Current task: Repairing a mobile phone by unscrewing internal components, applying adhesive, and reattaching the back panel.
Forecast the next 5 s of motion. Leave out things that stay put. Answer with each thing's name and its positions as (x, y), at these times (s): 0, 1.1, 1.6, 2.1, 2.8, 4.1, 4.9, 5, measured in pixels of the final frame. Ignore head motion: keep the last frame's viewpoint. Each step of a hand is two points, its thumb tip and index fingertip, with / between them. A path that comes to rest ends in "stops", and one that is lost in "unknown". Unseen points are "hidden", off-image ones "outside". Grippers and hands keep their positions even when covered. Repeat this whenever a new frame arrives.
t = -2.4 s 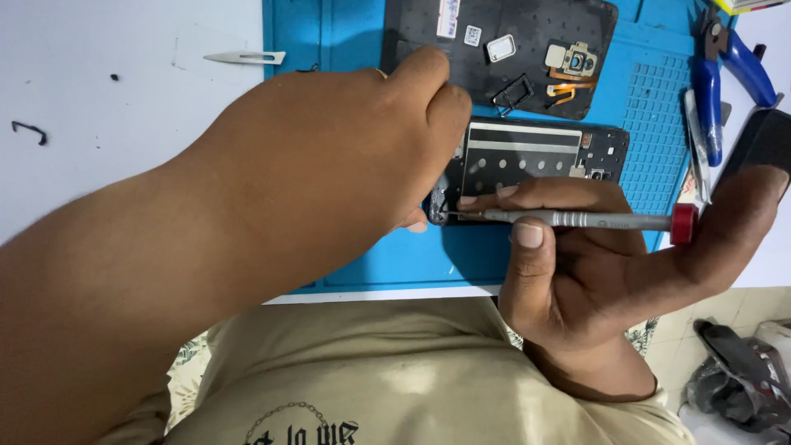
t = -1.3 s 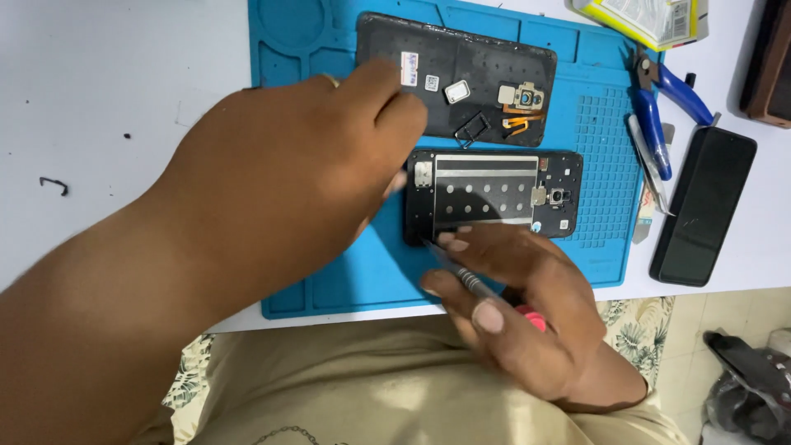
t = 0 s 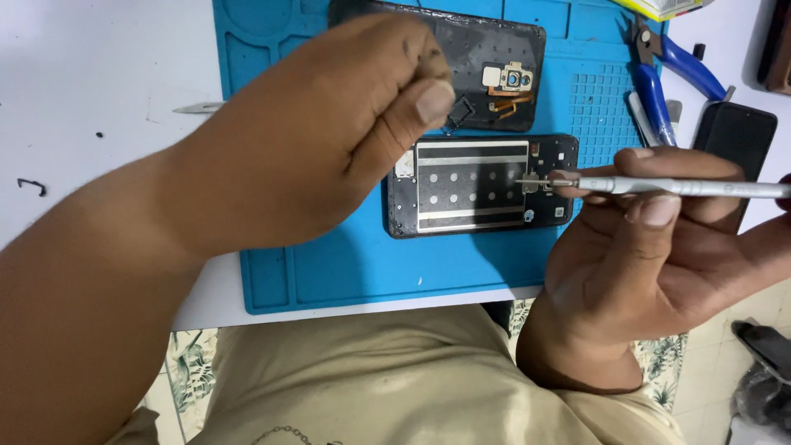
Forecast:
silver precision screwdriver with red cap: (661, 187) (610, 223) (611, 227) (618, 226) (501, 259) (491, 282) (458, 300) (448, 302)
left hand: (442, 98)/(423, 116) (461, 146)/(456, 172) (456, 149)/(453, 181) (473, 154)/(456, 180) (410, 170)/(393, 175) (392, 173)/(394, 176) (397, 191)/(411, 167) (395, 193)/(412, 165)
right hand: (536, 209)/(685, 193) (603, 215)/(754, 233) (596, 211)/(760, 249) (601, 209)/(759, 244) (607, 244)/(458, 236) (483, 289)/(453, 233) (479, 299)/(428, 242) (446, 286)/(428, 240)

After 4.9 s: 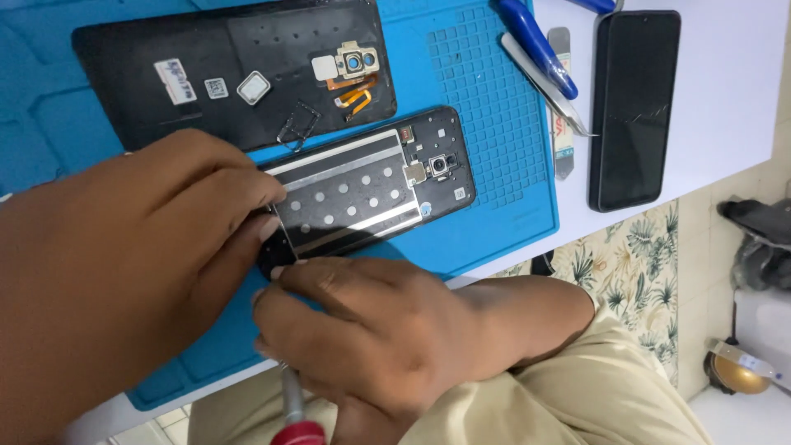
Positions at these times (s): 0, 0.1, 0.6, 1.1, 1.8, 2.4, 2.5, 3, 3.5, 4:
silver precision screwdriver with red cap: (292, 386) (289, 385) (286, 353) (291, 332) (299, 314) (359, 285) (283, 306) (370, 284) (255, 377) (361, 307)
opened phone with exposed internals: (362, 194) (364, 194) (366, 180) (369, 168) (365, 159) (330, 182) (309, 202) (232, 233) (248, 230) (275, 214)
left hand: (256, 231)/(268, 198) (256, 234)/(271, 193) (264, 233)/(275, 193) (263, 224)/(276, 195) (255, 221)/(276, 200) (233, 230)/(266, 207) (210, 228)/(247, 220) (183, 219)/(206, 239) (204, 224)/(200, 256) (233, 246)/(201, 235)
right hand: (299, 391)/(260, 310) (271, 374)/(262, 307) (290, 310)/(261, 292) (301, 314)/(260, 281) (312, 307)/(257, 264) (336, 299)/(324, 248) (341, 314)/(235, 323) (392, 295)/(351, 247) (265, 443)/(253, 369) (354, 320)/(318, 280)

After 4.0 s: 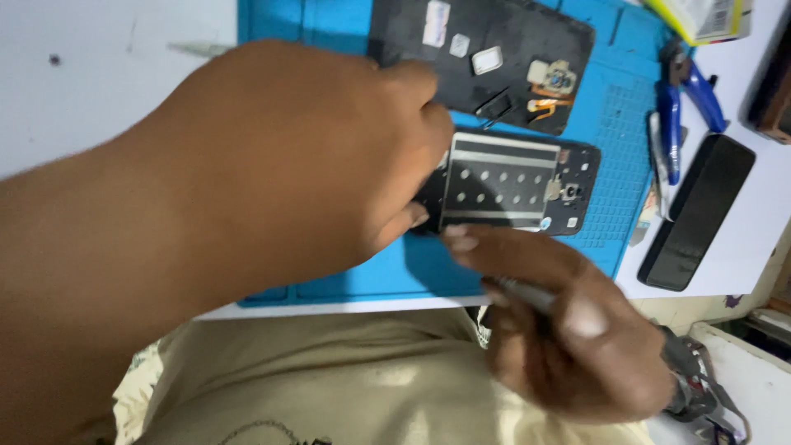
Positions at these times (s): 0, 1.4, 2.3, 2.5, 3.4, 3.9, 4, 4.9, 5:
silver precision screwdriver with red cap: (525, 293) (488, 305) (496, 276) (487, 281) (512, 310) (532, 275) (511, 303) (686, 263) (694, 255)
opened phone with exposed internals: (506, 183) (496, 185) (497, 180) (498, 181) (506, 181) (525, 179) (537, 181) stops
small rectangular silver speaker module: (487, 59) (487, 59) (487, 59) (487, 59) (487, 59) (487, 59) (487, 59) (616, 172) (609, 186)
left hand: (389, 193)/(362, 170) (394, 196)/(371, 165) (406, 203)/(370, 163) (401, 200)/(374, 163) (404, 209)/(381, 159) (397, 216)/(378, 159) (432, 180)/(397, 146) (589, 127)/(599, 155) (587, 147)/(592, 178)
right hand: (527, 302)/(470, 255) (476, 323)/(522, 376) (490, 284)/(577, 286) (481, 305)/(559, 325) (486, 308)/(581, 359) (512, 311)/(561, 309) (480, 316)/(485, 277) (698, 264)/outside (671, 254)/outside

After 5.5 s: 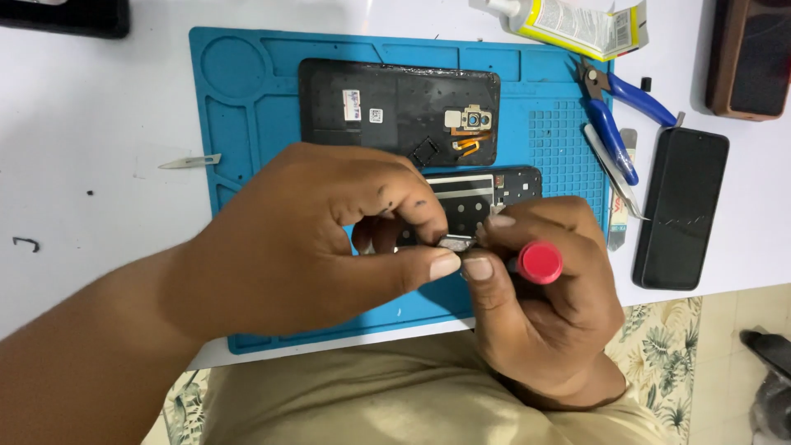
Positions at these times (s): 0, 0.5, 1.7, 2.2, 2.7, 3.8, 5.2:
silver precision screwdriver with red cap: (522, 263) (485, 256) (546, 207) (661, 201) (637, 173) (609, 171) (598, 199)
small rectangular silver speaker module: (456, 244) (435, 244) (243, 143) (222, 151) (259, 136) stops
left hand: (441, 263)/(422, 256) (427, 259)/(403, 268) (247, 165)/(223, 155) (247, 165)/(211, 156) (397, 274)/(406, 208) (400, 274)/(423, 239) (405, 263)/(422, 241)
right hand: (480, 254)/(500, 229) (458, 246)/(464, 238) (547, 197)/(535, 190) (625, 192)/(684, 172) (599, 157)/(770, 143) (578, 171)/(692, 125) (553, 199)/(668, 167)

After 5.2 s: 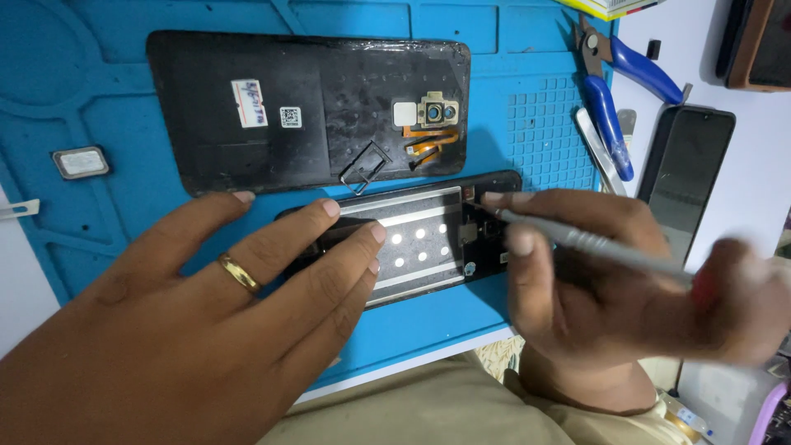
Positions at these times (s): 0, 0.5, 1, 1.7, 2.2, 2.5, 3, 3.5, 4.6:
silver precision screwdriver with red cap: (593, 245) (597, 239) (600, 256) (611, 245) (554, 132) (551, 172) stops
opened phone with exposed internals: (402, 245) (402, 241) (404, 246) (404, 246) (404, 246) (404, 246) (404, 246) (417, 251) (440, 332)
black SIM card tray: (363, 167) (363, 167) (349, 166) (326, 166) (317, 202) (362, 249) (490, 320) outside (677, 387)
left hand: (330, 326)/(356, 287) (302, 326)/(335, 290) (289, 189)/(369, 133) (312, 189)/(332, 175) (320, 239)/(330, 196) (360, 293)/(350, 238) (408, 363)/(364, 275) (366, 339)/(343, 240) (358, 345)/(361, 382)
right hand: (529, 221)/(741, 270) (568, 246)/(785, 244) (561, 262)/(756, 239) (563, 229)/(788, 245) (556, 147)/(572, 103) (566, 235)/(611, 181) (496, 352)/(542, 347) outside (666, 415)/(675, 404)

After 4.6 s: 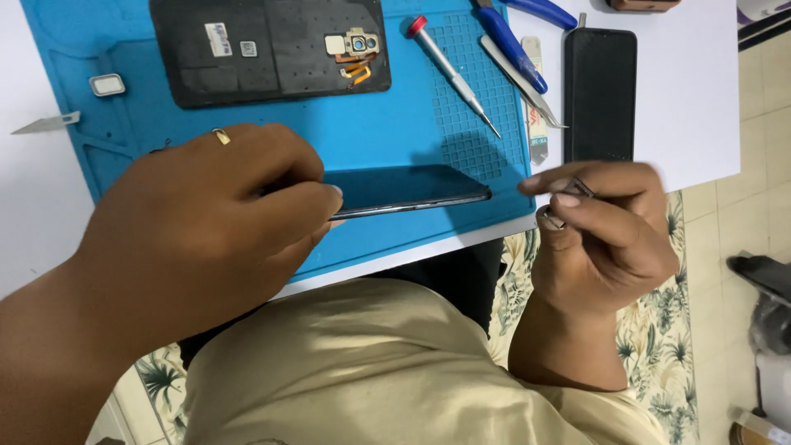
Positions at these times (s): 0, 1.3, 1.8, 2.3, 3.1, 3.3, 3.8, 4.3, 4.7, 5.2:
opened phone with exposed internals: (377, 194) (328, 203) (328, 197) (326, 168) (318, 159) (314, 156) (329, 174) (334, 177) (329, 178) (299, 181)
black SIM card tray: (567, 201) (447, 153) (437, 160) (418, 143) hidden hidden hidden hidden hidden hidden
left hand: (309, 199)/(309, 216) (321, 215)/(334, 159) (336, 227)/(334, 152) (343, 220)/(310, 127) (339, 203)/(307, 108) (336, 205)/(295, 110) (316, 250)/(307, 126) (322, 235)/(322, 126) (318, 231)/(326, 133) (263, 128)/outside
right hand: (549, 211)/(556, 201) (458, 170)/(479, 149) (441, 178)/(465, 170) (416, 162)/(433, 145) (415, 118)/(431, 64) (464, 101)/(439, 41) (403, 181)/(418, 117) (405, 167)/(424, 126) outside outside

